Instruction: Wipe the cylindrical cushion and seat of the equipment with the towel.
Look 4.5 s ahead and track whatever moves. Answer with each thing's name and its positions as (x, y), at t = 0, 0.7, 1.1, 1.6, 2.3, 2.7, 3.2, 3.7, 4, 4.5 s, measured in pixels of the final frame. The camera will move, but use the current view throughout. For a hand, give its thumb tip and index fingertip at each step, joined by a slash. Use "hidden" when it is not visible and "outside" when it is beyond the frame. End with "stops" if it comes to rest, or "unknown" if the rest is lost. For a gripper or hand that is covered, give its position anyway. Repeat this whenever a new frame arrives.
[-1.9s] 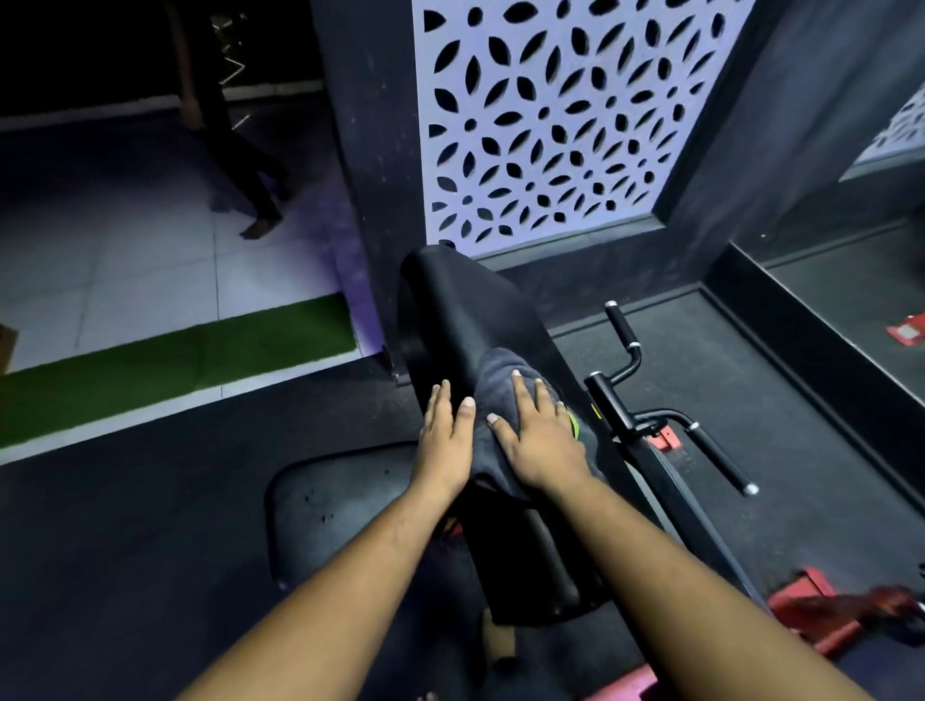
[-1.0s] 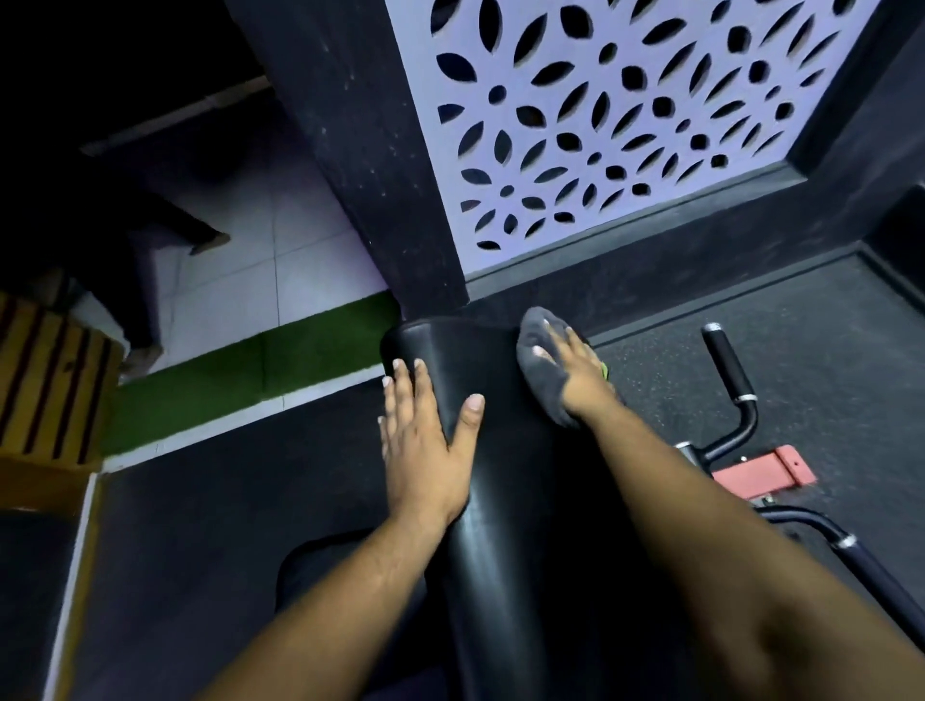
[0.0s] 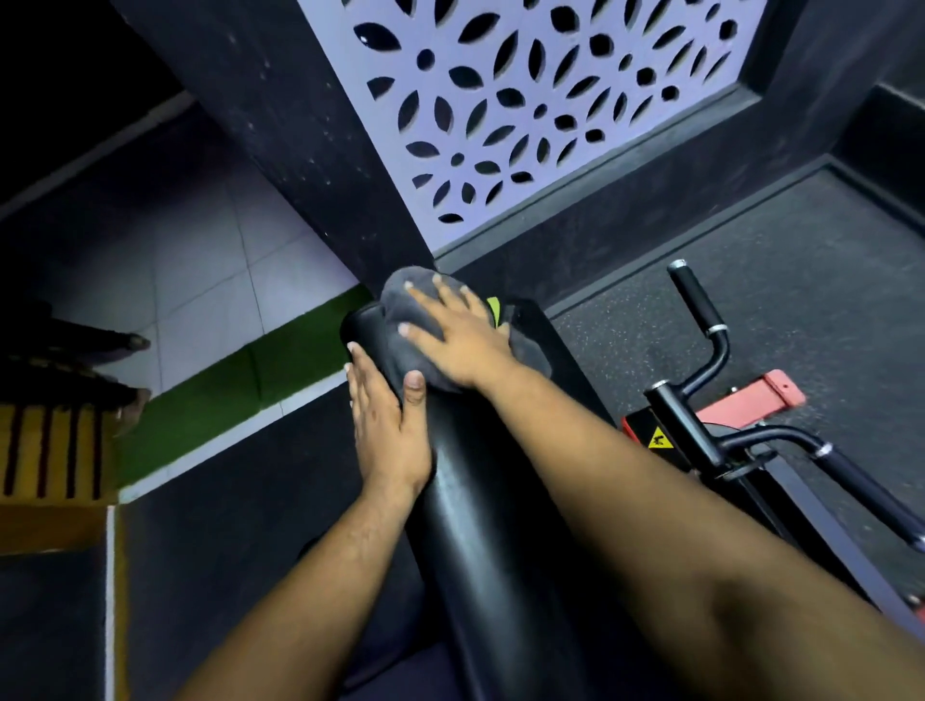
dark gray towel: (441, 330) (527, 388) (495, 421) (519, 482) (561, 497) (696, 652) (703, 648) (578, 416) (532, 341) (558, 533)
left hand: (411, 374)/(353, 346) (421, 370)/(371, 339) (401, 381)/(356, 344) (406, 378)/(363, 342) (494, 591)/(435, 482) outside/(494, 568) outside/(508, 565) (503, 440)/(443, 369) (503, 442)/(441, 365) (451, 453)/(407, 372)
right hand: (400, 327)/(406, 284) (517, 393)/(511, 349) (492, 435)/(481, 382) (512, 505)/(495, 440) (540, 501)/(546, 436) (687, 658)/(669, 608) (690, 648)/(697, 589) (580, 407)/(580, 369) (524, 327)/(535, 300) (533, 533)/(530, 470)

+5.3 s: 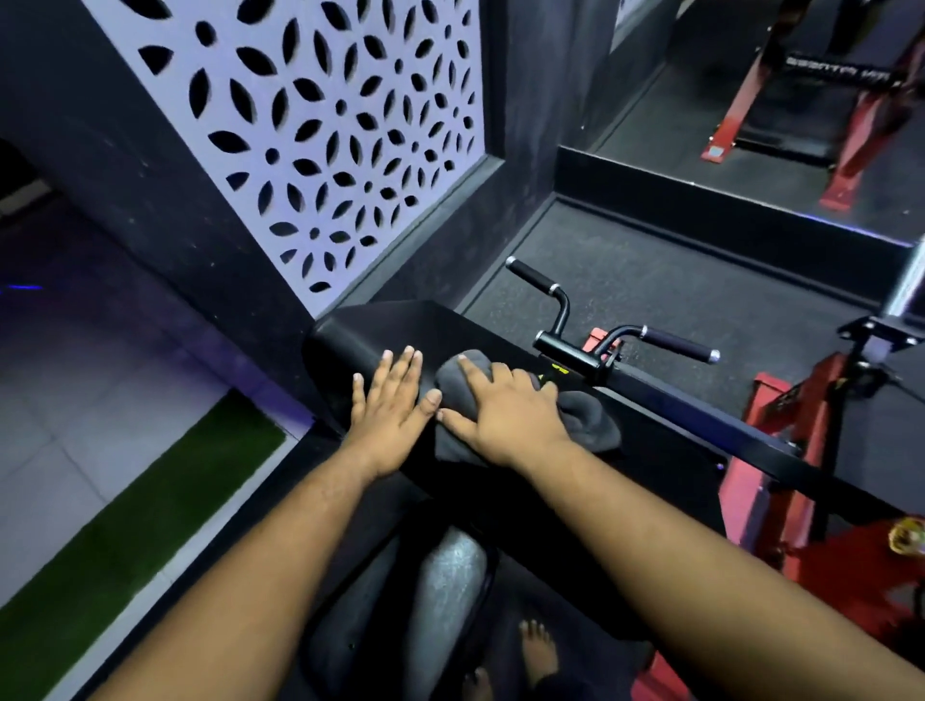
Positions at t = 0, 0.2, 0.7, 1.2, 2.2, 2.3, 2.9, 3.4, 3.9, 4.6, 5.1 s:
dark gray towel: (499, 408) (561, 457) (586, 502) (535, 490) (402, 421) (412, 428) (385, 449) (390, 461) (391, 436) (380, 418) (390, 452)
left hand: (434, 392)/(418, 350) (429, 401)/(420, 352) (418, 411)/(432, 360) (408, 401)/(440, 360) (357, 384)/(419, 361) (346, 386)/(409, 365) (333, 406)/(402, 395) stops
right hand: (439, 410)/(465, 357) (502, 477)/(524, 402) (510, 489)/(575, 438) (473, 481)/(527, 432) (368, 382)/(425, 416) (396, 387)/(447, 430) (364, 431)/(395, 459) (373, 450)/(400, 477) (374, 412)/(412, 454) (369, 410)/(406, 446) (375, 444)/(403, 467)

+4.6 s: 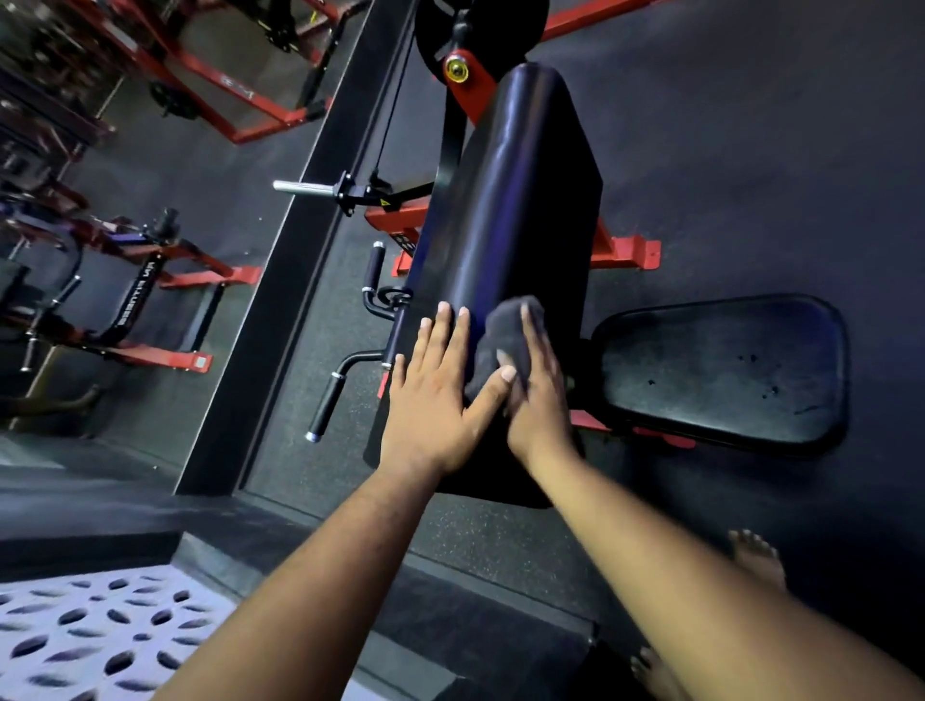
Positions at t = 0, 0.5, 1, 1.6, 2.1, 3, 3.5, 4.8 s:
dark gray towel: (506, 347) (549, 392) (556, 354) (560, 302) (576, 257) (542, 205) (542, 146) (598, 195)
left hand: (505, 370)/(461, 306) (502, 367)/(459, 307) (505, 368)/(461, 307) (512, 366)/(463, 304) (541, 246)/(488, 198) (549, 214)/(493, 175) stops
right hand: (500, 351)/(524, 308) (546, 397)/(561, 385) (568, 340)/(584, 332) (566, 294)/(582, 286) (587, 238)/(596, 237) (539, 207)/(556, 175) (525, 153)/(544, 123) (596, 194)/(603, 198)

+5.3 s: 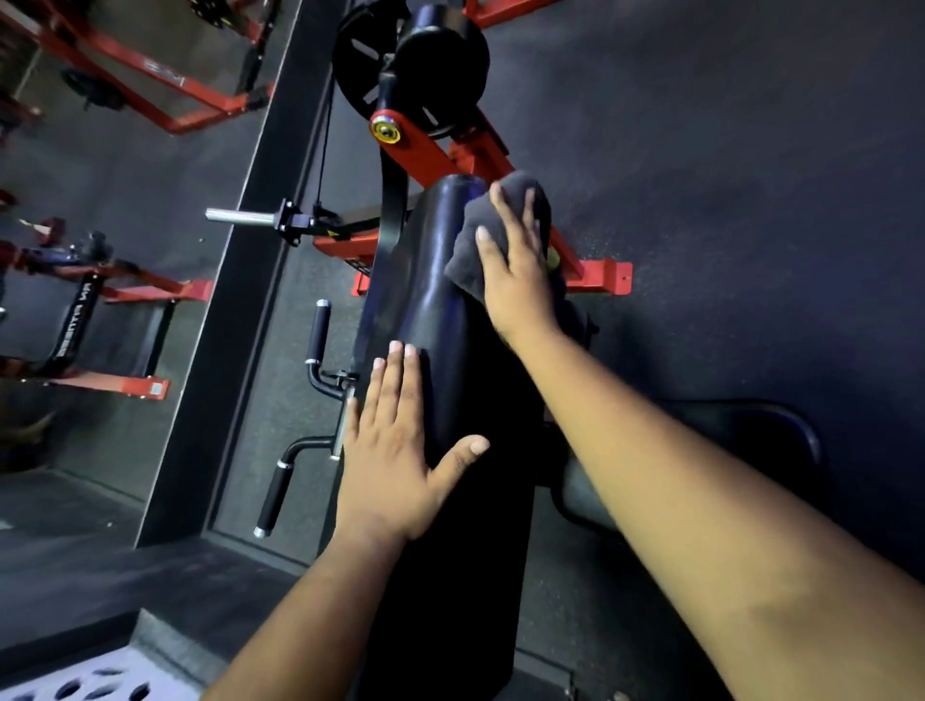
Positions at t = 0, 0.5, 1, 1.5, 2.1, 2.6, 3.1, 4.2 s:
dark gray towel: (499, 241) (457, 235) (400, 536) outside outside outside outside outside
left hand: (478, 435)/(410, 351) (415, 422)/(349, 350) (273, 646)/(262, 572) outside outside outside outside outside
right hand: (481, 234)/(494, 194) (402, 253)/(400, 229) (343, 566)/(337, 524) outside outside outside (861, 633)/(784, 568) outside

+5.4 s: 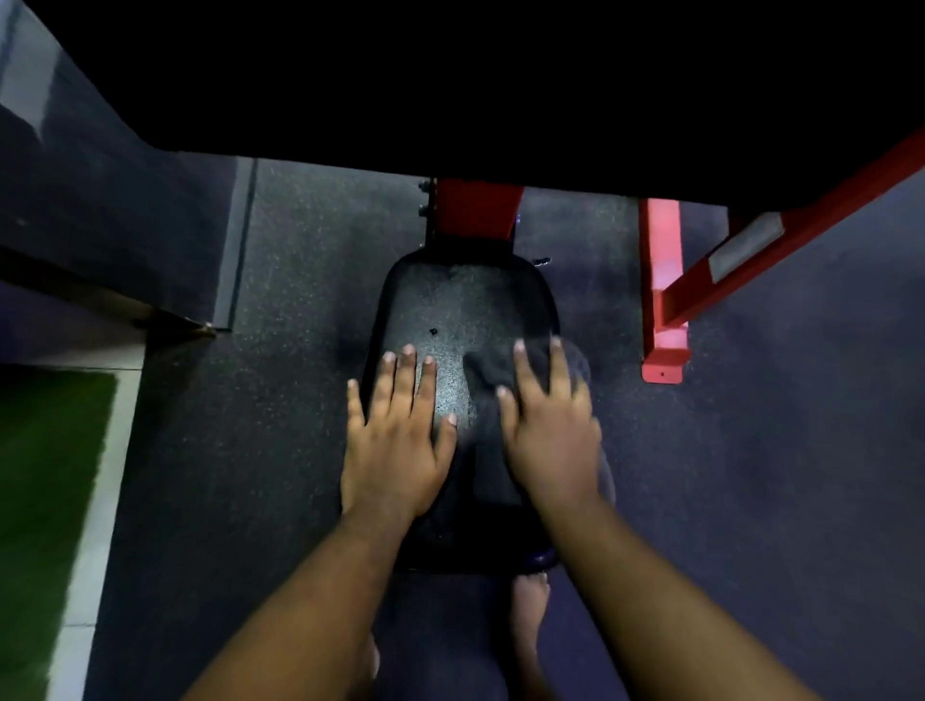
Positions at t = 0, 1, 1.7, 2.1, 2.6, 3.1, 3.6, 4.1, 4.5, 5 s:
dark gray towel: (532, 397) (519, 341) (439, 302) (476, 300) (490, 326) (459, 331) (425, 401) (534, 461) (545, 435) (530, 342)
left hand: (445, 415)/(420, 360) (445, 420)/(420, 363) (445, 419)/(420, 372) (446, 422)/(420, 370) (444, 423)/(406, 355) (376, 438)/(355, 378) (297, 472)/(288, 409) (418, 472)/(396, 401) (477, 464)/(452, 389) (472, 469)/(453, 392)
right hand: (501, 390)/(521, 343) (490, 328)/(508, 286) (374, 288)/(357, 251) (402, 305)/(397, 267) (434, 314)/(440, 275) (400, 305)/(408, 266) (368, 398)/(378, 347) (532, 447)/(567, 403) (545, 385)/(572, 350) (529, 307)/(559, 273)

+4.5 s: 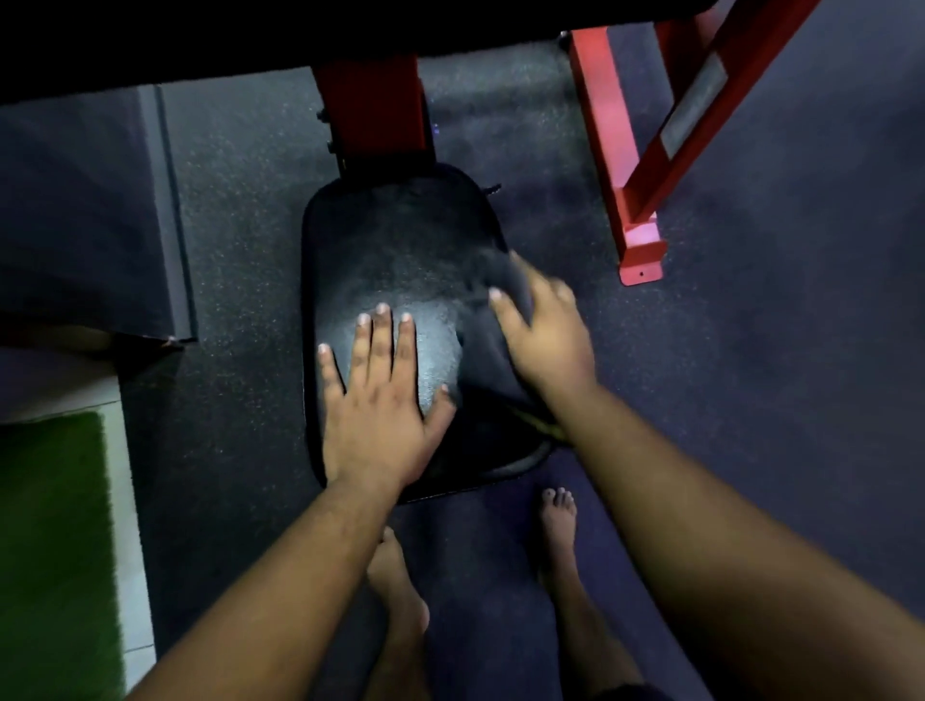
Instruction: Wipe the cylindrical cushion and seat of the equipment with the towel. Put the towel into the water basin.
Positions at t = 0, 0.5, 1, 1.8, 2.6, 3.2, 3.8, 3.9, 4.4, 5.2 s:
dark gray towel: (506, 340) (469, 248) (343, 231) (395, 408) outside hidden hidden hidden hidden hidden
left hand: (440, 383)/(395, 314) (438, 391)/(399, 318) (438, 397)/(399, 322) (247, 437)/(224, 377) outside unknown
right hand: (491, 285)/(514, 244) (456, 209)/(481, 165) (300, 224)/(295, 191) (368, 495)/(324, 448) outside/(584, 685) unknown

